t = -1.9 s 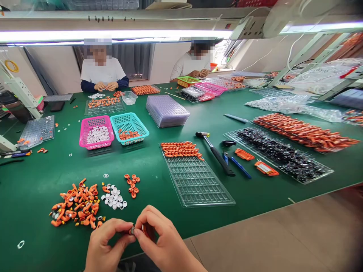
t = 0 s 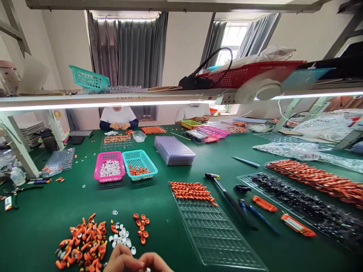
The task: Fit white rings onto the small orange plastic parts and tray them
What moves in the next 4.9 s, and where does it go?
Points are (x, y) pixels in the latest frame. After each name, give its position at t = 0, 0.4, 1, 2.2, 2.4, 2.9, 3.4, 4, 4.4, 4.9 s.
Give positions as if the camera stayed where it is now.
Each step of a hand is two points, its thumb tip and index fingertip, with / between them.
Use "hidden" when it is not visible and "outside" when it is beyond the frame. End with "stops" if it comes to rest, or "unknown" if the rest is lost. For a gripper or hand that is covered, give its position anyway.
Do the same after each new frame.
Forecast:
small orange plastic earbud part: hidden (139, 268) outside outside outside outside outside outside outside outside

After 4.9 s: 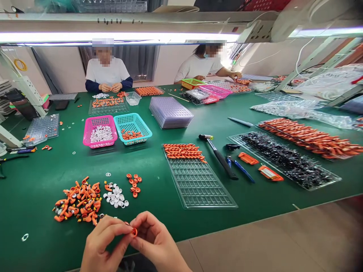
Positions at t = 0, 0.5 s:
right hand: (130, 244)/(136, 229) (133, 237)/(136, 237)

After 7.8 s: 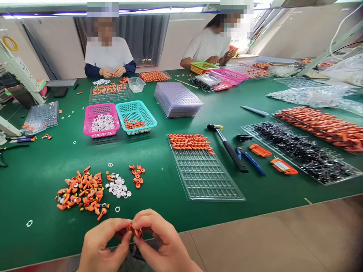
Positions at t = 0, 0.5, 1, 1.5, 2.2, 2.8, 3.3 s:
left hand: (128, 232)/(135, 227) (130, 233)/(136, 228) (132, 237)/(139, 233) (126, 231)/(131, 230) (124, 231)/(132, 229) (128, 232)/(132, 230) (132, 236)/(133, 232)

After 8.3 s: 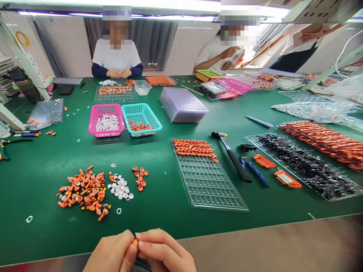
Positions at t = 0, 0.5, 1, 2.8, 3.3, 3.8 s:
small orange plastic earbud part: (136, 243) (136, 242) (138, 248) (142, 262) stops
left hand: (137, 247)/(133, 265) (137, 247)/(133, 262) (139, 255)/(134, 270) (150, 256)/outside (148, 251)/outside unknown

